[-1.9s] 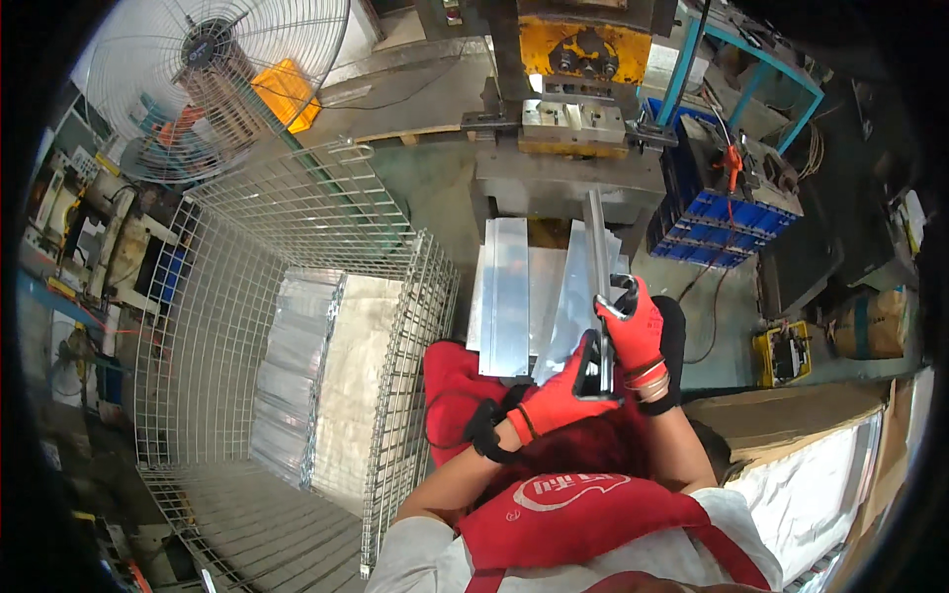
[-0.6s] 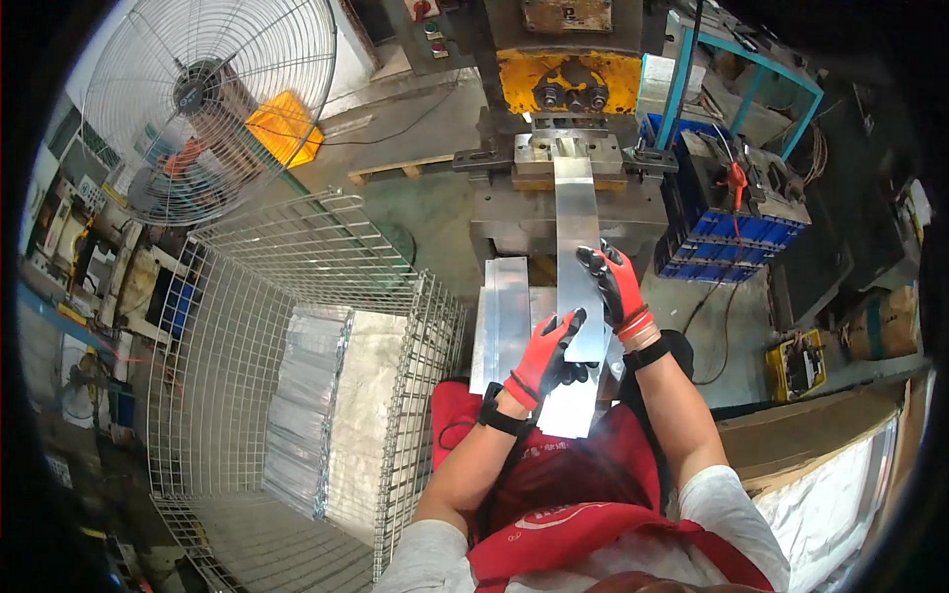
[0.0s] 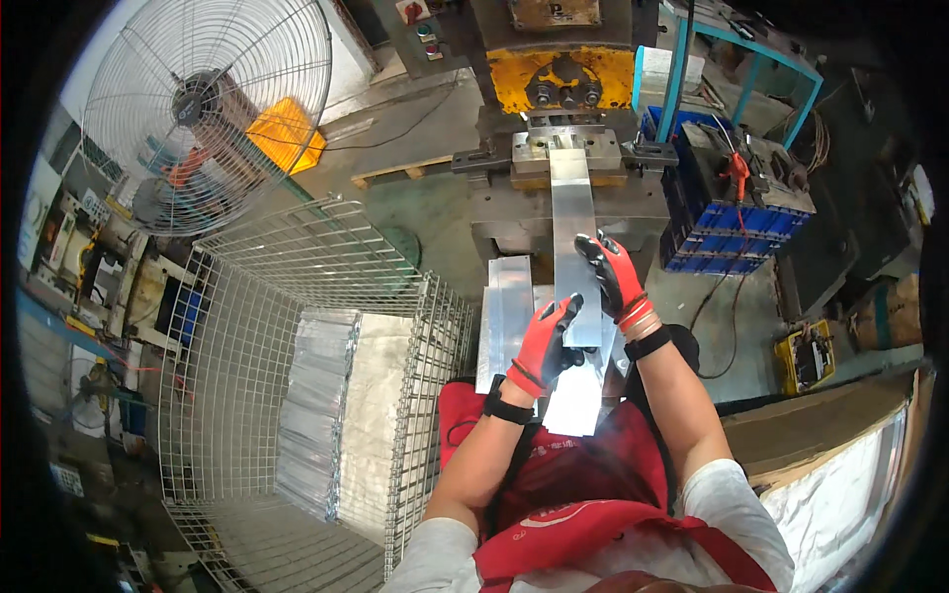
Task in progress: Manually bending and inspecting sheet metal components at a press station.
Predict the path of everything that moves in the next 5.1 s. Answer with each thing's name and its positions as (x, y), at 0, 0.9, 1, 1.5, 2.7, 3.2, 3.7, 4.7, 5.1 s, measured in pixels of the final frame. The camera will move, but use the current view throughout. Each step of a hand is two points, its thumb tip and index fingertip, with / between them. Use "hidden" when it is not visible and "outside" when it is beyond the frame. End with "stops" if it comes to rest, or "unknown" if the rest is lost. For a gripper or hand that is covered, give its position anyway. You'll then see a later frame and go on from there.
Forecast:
flat silver metal strip: (575, 246) (576, 236) (576, 236) (574, 238) (574, 312) (576, 256) (573, 243) stops
left hand: (591, 345)/(578, 302) (581, 295)/(586, 287) (581, 295)/(587, 286) (597, 307)/(580, 283) (475, 353)/(450, 312) (591, 370)/(585, 317) (589, 334)/(582, 299) (590, 319)/(583, 281) (577, 290)/(588, 295)
right hand: (590, 247)/(580, 243) (590, 254)/(579, 249) (591, 253)/(579, 248) (594, 252)/(581, 245) (603, 344)/(605, 329) (588, 239)/(581, 239) (587, 262)/(577, 254) (578, 235)/(588, 252) (582, 244)/(577, 248)

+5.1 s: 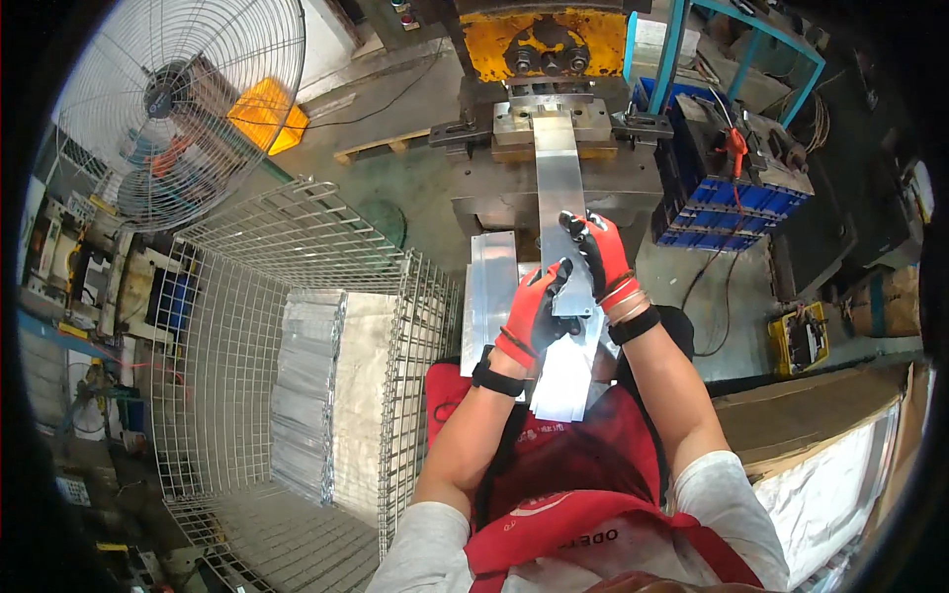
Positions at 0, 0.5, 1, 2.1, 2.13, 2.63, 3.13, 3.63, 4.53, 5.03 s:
flat silver metal strip: (562, 212) (560, 213) (561, 210) (580, 249) (582, 259) (528, 355) (499, 315) (496, 305) stops
flat silver metal strip: (552, 354) (552, 354) (552, 354) (552, 354) (552, 354) (552, 354) (552, 354) (569, 342) (563, 298) (549, 234)
left hand: (563, 270)/(575, 274) (573, 287)/(572, 265) (589, 310)/(572, 260) (571, 317)/(584, 323) (577, 336)/(591, 344) (514, 436)/(535, 415) (530, 368)/(483, 350) (567, 375)/(530, 363) (561, 355)/(558, 360) (560, 350)/(563, 300)
right hand: (568, 220)/(563, 224) (572, 224)/(573, 240) (573, 220)/(574, 238) (599, 275)/(582, 265) (606, 296)/(590, 279) (543, 366)/(516, 362) (598, 325)/(588, 315) (594, 330)/(590, 314) (596, 266)/(585, 254) (569, 204)/(571, 210)

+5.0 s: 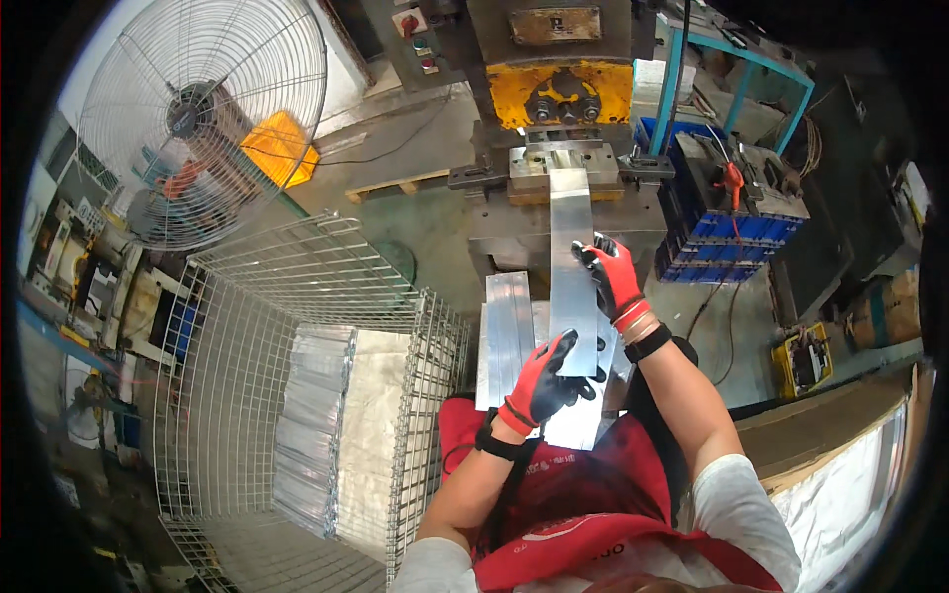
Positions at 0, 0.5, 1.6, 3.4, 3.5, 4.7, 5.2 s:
flat silver metal strip: (574, 270) (578, 257) (576, 250) (566, 202) (567, 202) (564, 250) (570, 254)
left hand: (576, 381)/(579, 334) (573, 320)/(595, 328) (569, 307)/(584, 314) (582, 371)/(586, 344) (581, 372)/(585, 345) (578, 308)/(594, 318) (576, 298)/(596, 307)
right hand: (582, 244)/(585, 249) (592, 279)/(579, 266) (580, 251)/(584, 268) (596, 328)/(586, 294) (595, 329)/(587, 295) (598, 293)/(585, 278) (593, 275)/(585, 273)

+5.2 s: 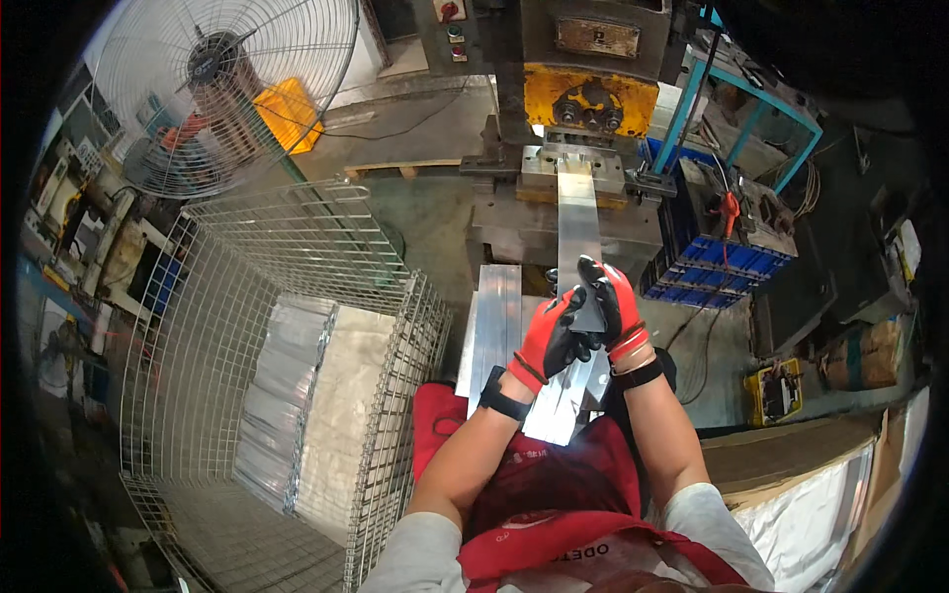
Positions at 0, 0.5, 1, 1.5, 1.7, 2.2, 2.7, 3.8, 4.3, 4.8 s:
flat silver metal strip: (580, 245) (575, 317) (565, 305) (575, 266) (571, 253) (575, 253) (572, 253) (572, 254) (577, 246) (569, 248)
left hand: (570, 294)/(587, 305) (521, 399)/(520, 380) (475, 363)/(452, 318) (555, 348)/(567, 340) (555, 322)/(577, 328) (575, 305)/(594, 322) (564, 299)/(578, 319) stops
right hand: (587, 276)/(578, 273) (598, 341)/(615, 285) (592, 339)/(591, 332) (581, 243)/(579, 255) (575, 231)/(573, 239) (582, 226)/(573, 227) (580, 228)/(569, 227) (574, 242)/(570, 251) (580, 250)/(572, 247) (574, 240)/(567, 245)

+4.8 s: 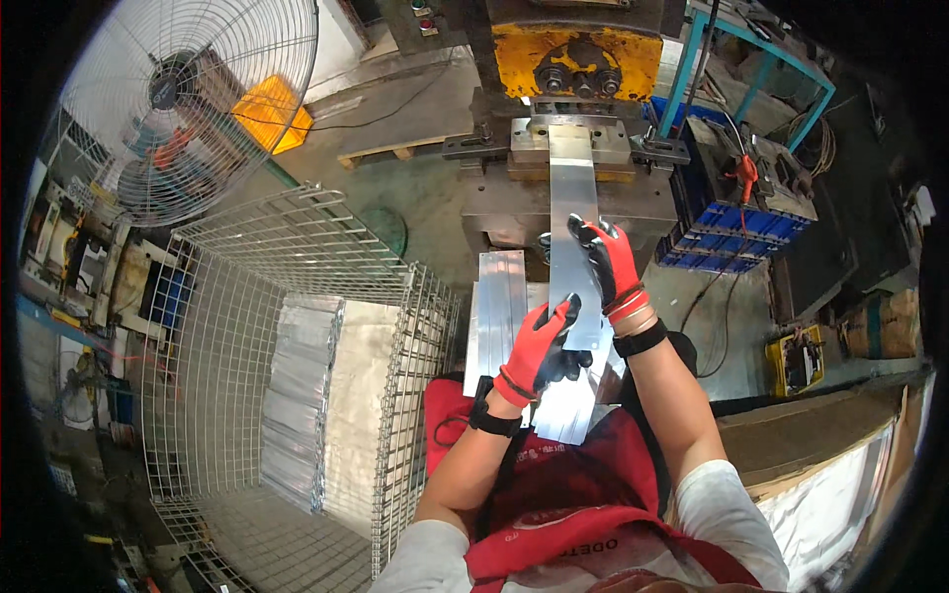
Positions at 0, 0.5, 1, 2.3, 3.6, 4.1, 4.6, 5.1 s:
left hand: (573, 300)/(583, 321) (579, 295)/(595, 318) (581, 294)/(594, 312) (582, 333)/(587, 325) (576, 291)/(590, 312) (578, 289)/(592, 310) (578, 289)/(591, 311) (586, 310)/(588, 296)
right hand: (580, 224)/(572, 228) (588, 223)/(579, 228) (584, 221)/(581, 231) (598, 271)/(586, 257) (588, 251)/(583, 261) (592, 252)/(581, 250) (592, 253)/(582, 249) (585, 239)/(589, 253)

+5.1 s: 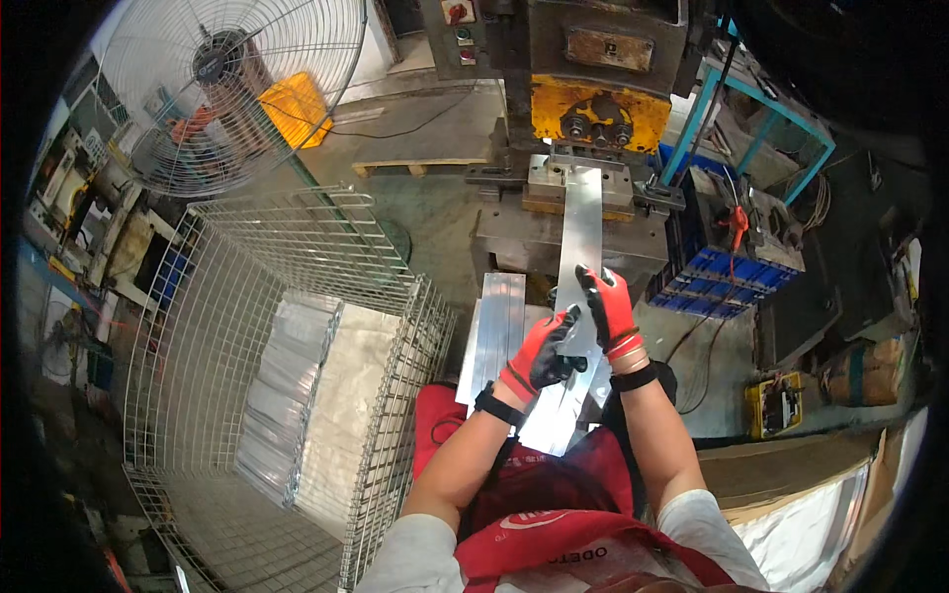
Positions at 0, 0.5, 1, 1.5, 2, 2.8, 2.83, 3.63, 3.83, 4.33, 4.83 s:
flat silver metal strip: (500, 339) (500, 339) (500, 339) (501, 348) (502, 348) (490, 363) (490, 367) (535, 398) (530, 401) (438, 448) (473, 405)
flat silver metal strip: (581, 259) (599, 367) (605, 401) (606, 420) (610, 416) (601, 413) (599, 412) (563, 396) (559, 398) (460, 432) (484, 401)
left hand: (578, 330)/(580, 319) (565, 444)/(579, 439) (526, 442)/(538, 443) (520, 387)/(496, 376) (514, 382)/(491, 372) (481, 390)/(483, 394) (481, 394)/(483, 398) (539, 483)/(540, 469) (534, 481)/(541, 468) (457, 436)/(476, 405) (486, 460)/(462, 396)
right hand: (583, 269)/(584, 282) (612, 392)/(606, 371) (617, 415)/(612, 399) (625, 425)/(611, 415) (620, 431)/(618, 416) (605, 427)/(604, 414) (604, 425)/(603, 412) (572, 425)/(549, 414) (572, 432)/(548, 429) (508, 485)/(496, 480) (478, 485)/(465, 442)

